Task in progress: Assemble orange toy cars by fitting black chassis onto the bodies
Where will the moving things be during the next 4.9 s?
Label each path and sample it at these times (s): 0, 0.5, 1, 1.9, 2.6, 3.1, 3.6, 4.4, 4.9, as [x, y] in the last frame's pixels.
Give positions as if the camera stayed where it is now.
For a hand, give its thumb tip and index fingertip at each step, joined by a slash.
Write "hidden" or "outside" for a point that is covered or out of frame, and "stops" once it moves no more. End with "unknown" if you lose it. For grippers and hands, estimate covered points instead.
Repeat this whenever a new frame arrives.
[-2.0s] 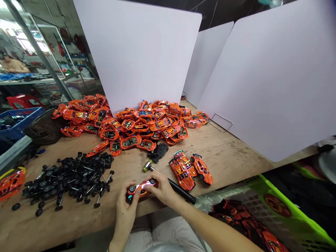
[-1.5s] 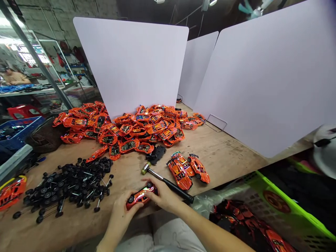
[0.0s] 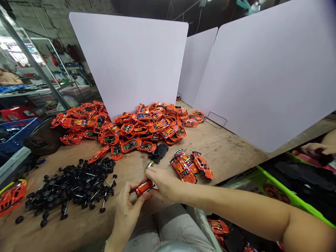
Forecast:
orange toy car with black chassis: [144, 188] [136, 202] [144, 194] [146, 191] [140, 194] [134, 189] [139, 195] [196, 154] [188, 157]
small hammer with black handle: [150, 166] [150, 166] [163, 177] [180, 185] [161, 176] [167, 181] stops
assembled orange toy car: [183, 167] [183, 167] [183, 167] [183, 167] [183, 167] [183, 167] [183, 167] [183, 167] [177, 160]
left hand: [147, 190]/[141, 188] [135, 212]/[131, 198] [142, 203]/[141, 194] [146, 198]/[145, 190] [137, 194]/[137, 193] [136, 191]/[130, 183] [139, 196]/[139, 192] [167, 166]/[163, 159] [187, 163]/[181, 151]
right hand: [148, 190]/[144, 184] [142, 208]/[138, 197] [166, 179]/[157, 170] [174, 191]/[166, 178] [159, 181]/[150, 168] [143, 184]/[139, 183] [150, 193]/[143, 180] [203, 157]/[202, 158] [196, 156]/[195, 151]

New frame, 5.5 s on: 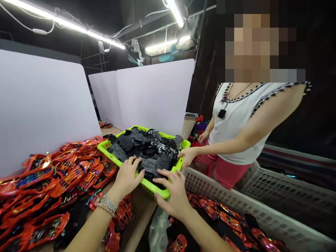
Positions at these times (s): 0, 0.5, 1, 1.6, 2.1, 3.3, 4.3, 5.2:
green basket of black chassis: [144, 155] [146, 158] [152, 163] [145, 170] stops
black car chassis: [65, 247] [65, 247] [65, 247] [62, 247] outside outside outside hidden
left hand: [144, 169]/[144, 158] [144, 160]/[143, 152] [130, 178]/[127, 167] outside outside outside unknown
right hand: [159, 194]/[156, 179] [150, 177]/[148, 159] [154, 170]/[154, 159] [69, 237]/[64, 236] outside outside outside unknown

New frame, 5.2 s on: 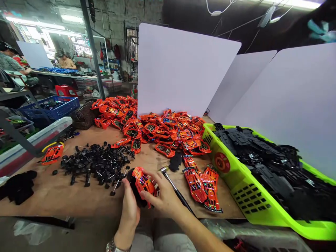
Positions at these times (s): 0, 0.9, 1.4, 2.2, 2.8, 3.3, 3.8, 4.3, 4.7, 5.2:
black car chassis: [136, 189] [150, 178] [163, 194] [151, 187] [149, 190] [144, 189] [153, 189] [153, 189] [154, 188] [139, 195]
orange car body shell: [144, 183] [156, 179] [165, 193] [151, 190] [150, 192] [148, 189] [154, 193] [154, 192] [156, 190] [141, 192]
left hand: [124, 177]/[136, 170] [150, 170]/[148, 166] [162, 179]/[160, 176] [153, 190]/[150, 189] [151, 189]/[149, 191] [153, 195]/[147, 188] [153, 194]/[153, 191] [150, 191]/[150, 188] [157, 195]/[152, 180] [137, 192]/[134, 185]
right hand: [143, 193]/[143, 172] [155, 187]/[156, 168] [162, 175]/[159, 172] [157, 188]/[155, 175] [154, 188]/[151, 185] [161, 187]/[160, 177] [156, 191]/[154, 176] [157, 190]/[156, 182] [158, 194]/[158, 187] [140, 203]/[143, 187]

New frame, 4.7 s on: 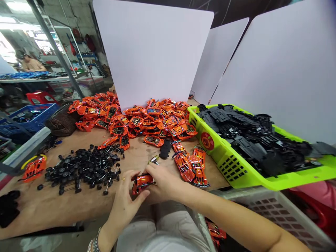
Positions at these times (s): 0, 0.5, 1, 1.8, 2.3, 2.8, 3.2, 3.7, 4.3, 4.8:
small hammer with black handle: [155, 162] [155, 162] [155, 162] [171, 179] [174, 183] [164, 176] [158, 172] [150, 161] stops
black car chassis: [142, 182] [128, 192] [143, 182] [146, 179] [146, 177] [146, 175] [140, 177] [139, 176] [141, 180] [140, 180]
orange car body shell: [143, 184] [129, 189] [144, 192] hidden hidden hidden [141, 179] [140, 177] [142, 183] [140, 182]
left hand: [145, 188]/[139, 175] [124, 190]/[122, 184] [143, 189]/[143, 178] [146, 185]/[145, 178] [146, 185]/[145, 177] [145, 184]/[144, 176] [139, 178]/[140, 177] [138, 175]/[136, 174] [138, 186]/[139, 181] [139, 183]/[139, 182]
right hand: [146, 187]/[146, 180] [130, 199]/[131, 184] [159, 184]/[150, 175] [165, 178]/[157, 166] [170, 181]/[164, 169] unknown

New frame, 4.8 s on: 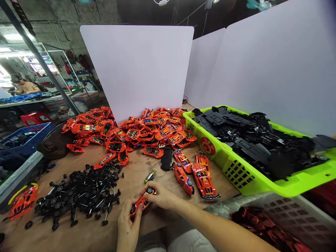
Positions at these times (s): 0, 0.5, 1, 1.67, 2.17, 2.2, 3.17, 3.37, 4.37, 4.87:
orange car body shell: [142, 203] [143, 201] [186, 176] [184, 161] [182, 165] stops
black car chassis: [167, 158] [167, 158] [167, 158] [162, 153] [132, 209] [129, 214] [144, 207] [149, 204] [128, 203] [124, 197]
orange car body shell: [153, 151] [153, 151] [153, 151] [153, 151] [153, 151] [153, 151] [153, 151] [153, 151] [145, 162] [132, 167]
metal axle with black wheels: hidden hidden hidden hidden [117, 179] [117, 179] [141, 190] [147, 188] [123, 191] [119, 187]
left hand: [141, 205]/[141, 203] [140, 202]/[139, 198] [166, 178]/[169, 173] [160, 158]/[159, 153] unknown
right hand: [146, 198]/[141, 194] [143, 196]/[142, 193] [189, 166]/[185, 154] [189, 170]/[182, 161] [131, 175]/[127, 171] [125, 177]/[121, 173] [148, 192]/[146, 189] [153, 190]/[151, 186] [142, 157]/[140, 160] [131, 167]/[138, 156]

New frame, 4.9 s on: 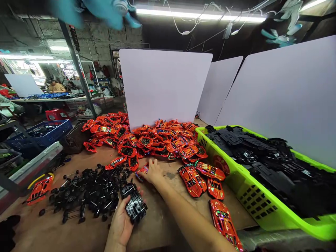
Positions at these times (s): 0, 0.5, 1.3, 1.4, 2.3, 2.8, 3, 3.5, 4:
black car chassis: [133, 202] [135, 201] [158, 195] [159, 195] [167, 214] [159, 207] [161, 203] stops
orange car body shell: [142, 173] [145, 167] [161, 188] [161, 189] [166, 215] [158, 205] stops
left hand: [132, 196]/[129, 185] [127, 189]/[132, 181] [143, 182]/[153, 176] [149, 180]/[153, 176] [163, 198]/[158, 193] [160, 206]/[156, 198] [161, 207]/[157, 200] [158, 203]/[155, 203] [158, 203]/[155, 206]
right hand: [141, 173]/[149, 163] [144, 176]/[146, 165] [160, 200]/[159, 182] [161, 202]/[160, 185] [164, 195]/[161, 192] [164, 194]/[161, 184] [159, 204]/[158, 196] [158, 205]/[155, 190] [157, 202]/[158, 198]

